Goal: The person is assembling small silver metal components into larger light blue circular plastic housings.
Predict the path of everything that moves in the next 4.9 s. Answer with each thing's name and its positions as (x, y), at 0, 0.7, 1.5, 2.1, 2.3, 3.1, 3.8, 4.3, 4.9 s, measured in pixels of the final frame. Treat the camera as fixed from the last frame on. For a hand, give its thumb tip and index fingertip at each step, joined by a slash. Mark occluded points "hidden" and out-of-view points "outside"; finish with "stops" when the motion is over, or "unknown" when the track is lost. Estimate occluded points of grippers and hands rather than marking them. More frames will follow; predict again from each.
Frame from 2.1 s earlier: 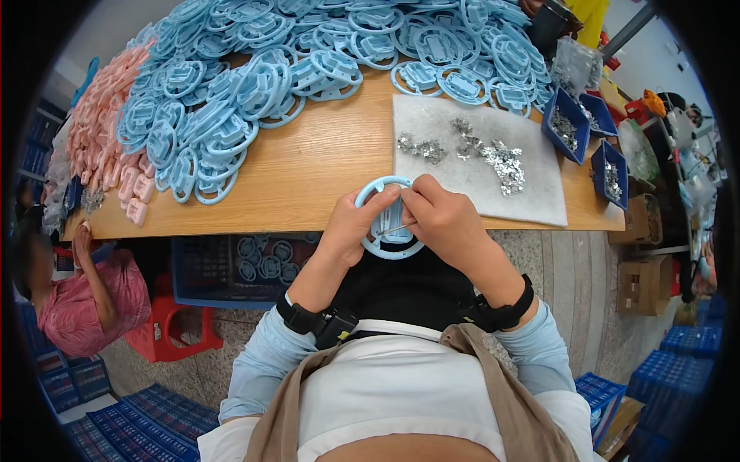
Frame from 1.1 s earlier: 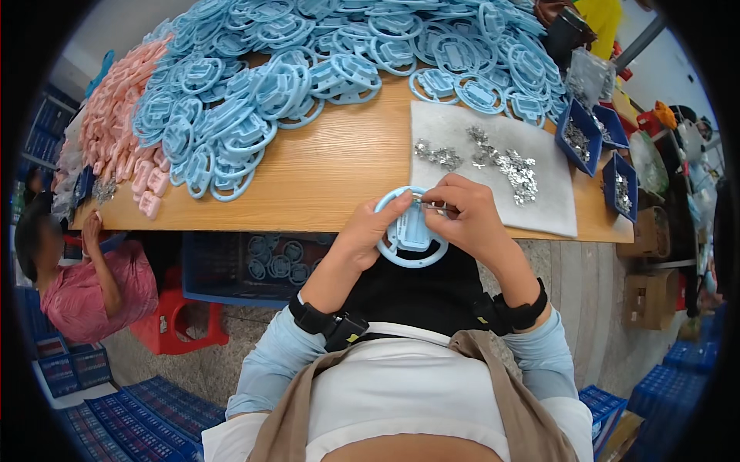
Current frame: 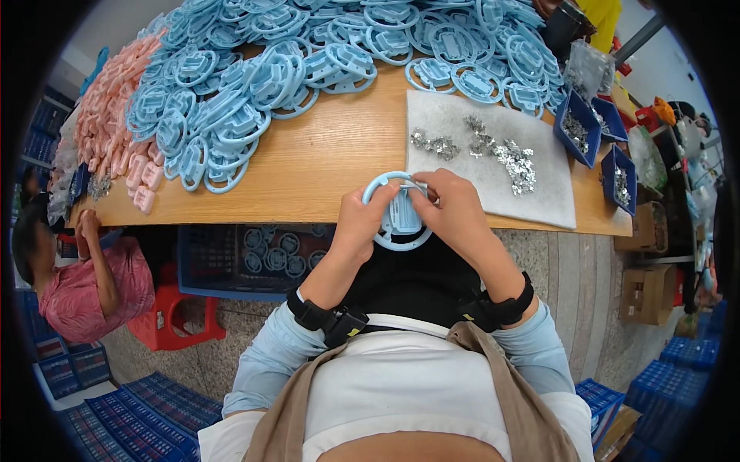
light blue circular plastic housing: (399, 211) (395, 204) (414, 234) (404, 189) (413, 194) stops
metal tweezers: (419, 187) (416, 197) (447, 200) (502, 146) (502, 146) (478, 173) (454, 166) (417, 181) (421, 186)
left hand: (395, 184)/(400, 187) (394, 189)/(395, 187) (418, 211)/(420, 208) (393, 171)/(394, 171) (400, 179)/(401, 177) (405, 188)/(405, 179) (407, 188)/(407, 176) (408, 191)/(408, 177) (402, 182)/(406, 174)
right hand: (416, 194)/(414, 176) (422, 216)/(410, 192) (434, 218)/(424, 204) (497, 158)/(500, 159) (495, 163)/(495, 163) (471, 178)/(471, 174) (443, 172)/(445, 169) (417, 179)/(418, 172) (430, 205)/(418, 178)

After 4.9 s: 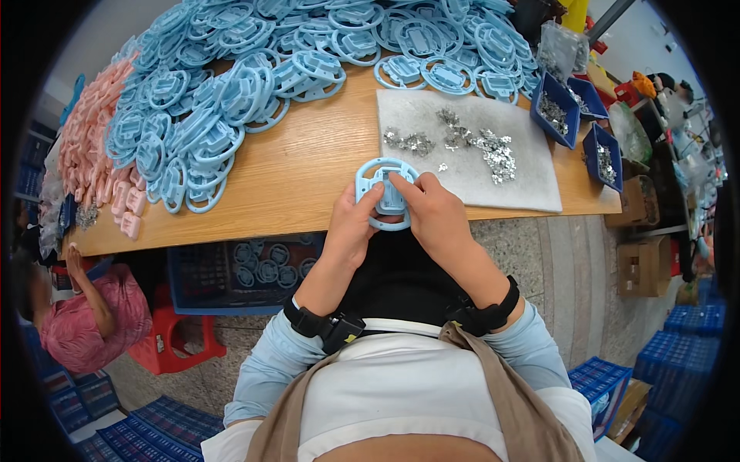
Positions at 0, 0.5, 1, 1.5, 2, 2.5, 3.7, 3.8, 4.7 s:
light blue circular plastic housing: (387, 194) (389, 192) (389, 194) (386, 191) (393, 215) (393, 210) (388, 209) (390, 210) (400, 207)
metal tweezers: (399, 185) (399, 185) (398, 185) (419, 167) (427, 190) (453, 139) (397, 145) (394, 154) (425, 174)
left hand: (379, 183)/(383, 175) (381, 190)/(381, 179) (381, 186)/(383, 177) (379, 181)/(382, 175) (381, 197)/(389, 198) (384, 189)/(387, 187) (374, 175)/(379, 169) (376, 173)/(384, 169) (392, 173)/(397, 171)
right hand: (409, 204)/(395, 178) (402, 206)/(393, 177) (412, 204)/(395, 177) (417, 183)/(423, 158) (419, 195)/(408, 178) (453, 143)/(451, 137) (391, 159)/(397, 156) (387, 169)/(393, 165) (418, 192)/(418, 181)

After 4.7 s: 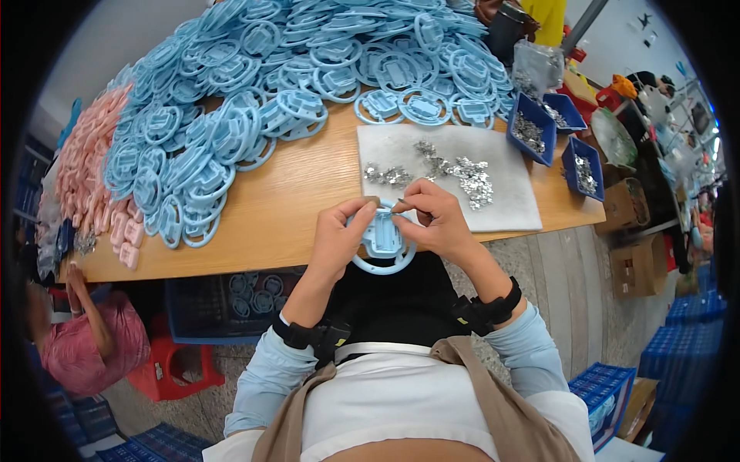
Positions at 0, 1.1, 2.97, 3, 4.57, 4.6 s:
light blue circular plastic housing: (383, 238) (355, 241) hidden hidden hidden hidden
light blue circular plastic housing: (171, 221) (171, 221) (341, 231) (342, 232) (379, 233) (379, 234)
metal tweezers: (404, 206) (379, 208) (431, 184) (427, 189) hidden hidden
left hand: (374, 207)/(379, 204) (342, 228)/(351, 224) (350, 251)/(334, 203) (348, 255)/(337, 205) (385, 253)/(375, 214) (385, 254)/(376, 215)
right hand: (398, 223)/(398, 213) (364, 230)/(365, 203) (429, 189)/(428, 184) (425, 193)/(425, 190) (391, 230)/(387, 217) (392, 232)/(387, 219)

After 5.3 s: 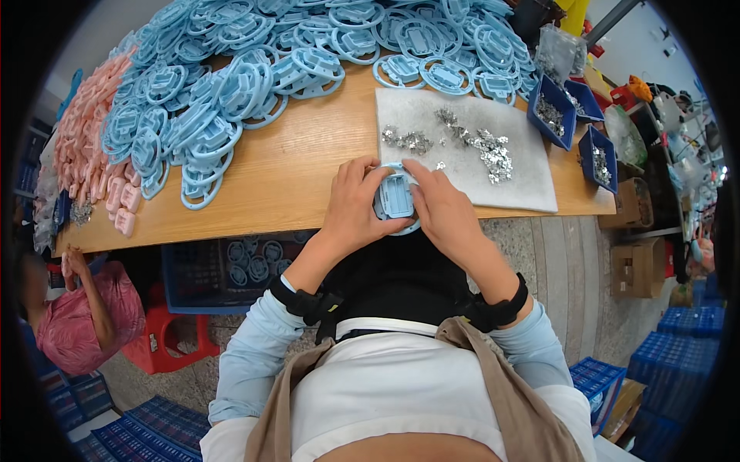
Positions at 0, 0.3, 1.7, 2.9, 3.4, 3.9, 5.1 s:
light blue circular plastic housing: (397, 198) (398, 198) (399, 201) (411, 207) (408, 208) (415, 207) (417, 201)
metal tweezers: hidden (425, 171) (443, 164) (418, 177) (436, 163) (451, 151) (452, 147)
left hand: (402, 216)/(389, 170) (402, 221)/(395, 171) (384, 203)/(380, 196) (409, 233)/(401, 179) (408, 230)/(402, 181) (407, 230)/(411, 182) (415, 194)/(402, 162)
right hand: (413, 196)/(412, 180) (413, 191)/(415, 163) (443, 168)/(441, 162) (417, 188)/(418, 182) (416, 208)/(416, 198) (454, 159)/(447, 144) (453, 150)/(448, 141)

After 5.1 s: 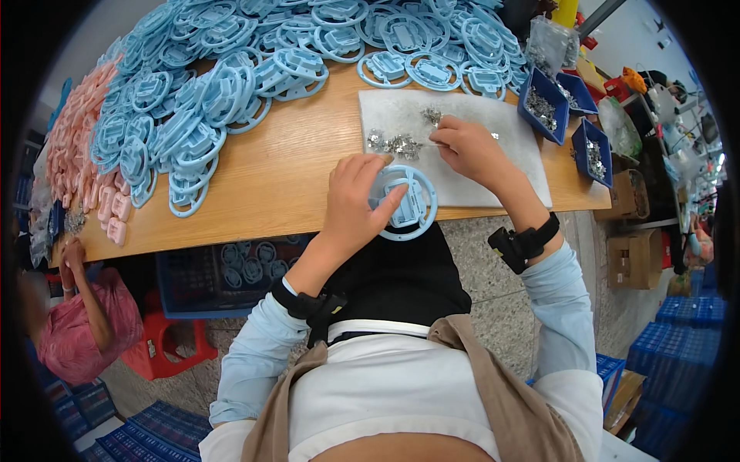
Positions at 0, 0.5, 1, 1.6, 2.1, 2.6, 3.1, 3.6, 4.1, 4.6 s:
metal tweezers: (439, 144) (431, 154) (434, 158) (414, 189) (418, 176) (422, 163) (410, 194) (410, 196) (409, 197) (414, 185)
left hand: (402, 195)/(387, 162) (396, 201)/(385, 173) (409, 158)/(413, 149) (403, 232)/(384, 176) (403, 222)/(391, 177) (402, 223)/(389, 176) (403, 227)/(392, 179) stops
right hand: (440, 148)/(435, 139) (424, 161)/(426, 156) (430, 163)/(430, 157) (414, 194)/(411, 185) (413, 204)/(413, 197) (415, 190)/(414, 166) (415, 199)/(413, 191) (424, 198)/(417, 184) (411, 200)/(413, 193) (418, 193)/(418, 184)

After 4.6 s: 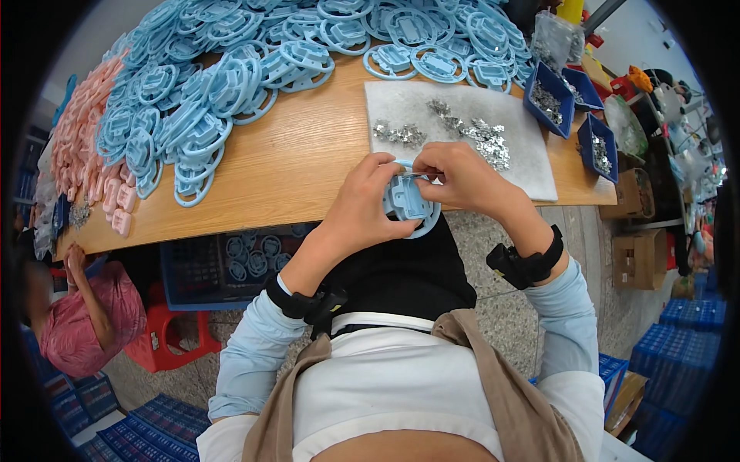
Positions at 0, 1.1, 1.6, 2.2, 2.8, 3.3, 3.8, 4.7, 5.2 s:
light blue circular plastic housing: (408, 199) (394, 190) (387, 193) (373, 178) (373, 180) (378, 179) (357, 198) (296, 237) (300, 217)
metal tweezers: (420, 174) (447, 150) (433, 150) (379, 169) (380, 172) (425, 152) (395, 175) (321, 205) hidden
left hand: (409, 219)/(401, 168) (373, 169)/(394, 173) (379, 172)/(392, 175) (366, 168)/(368, 154) (366, 168)/(370, 155) (362, 161)/(374, 156) (341, 183)/(352, 180) (274, 231)/(288, 224) (301, 243)/(285, 215)
right hand: (423, 182)/(423, 173) (409, 174)/(410, 155) (398, 176)/(399, 160) (399, 193)/(380, 162) (396, 199)/(383, 165) (408, 167)/(407, 144) (392, 183)/(382, 161) (321, 216)/(306, 193) (330, 223)/(318, 223)

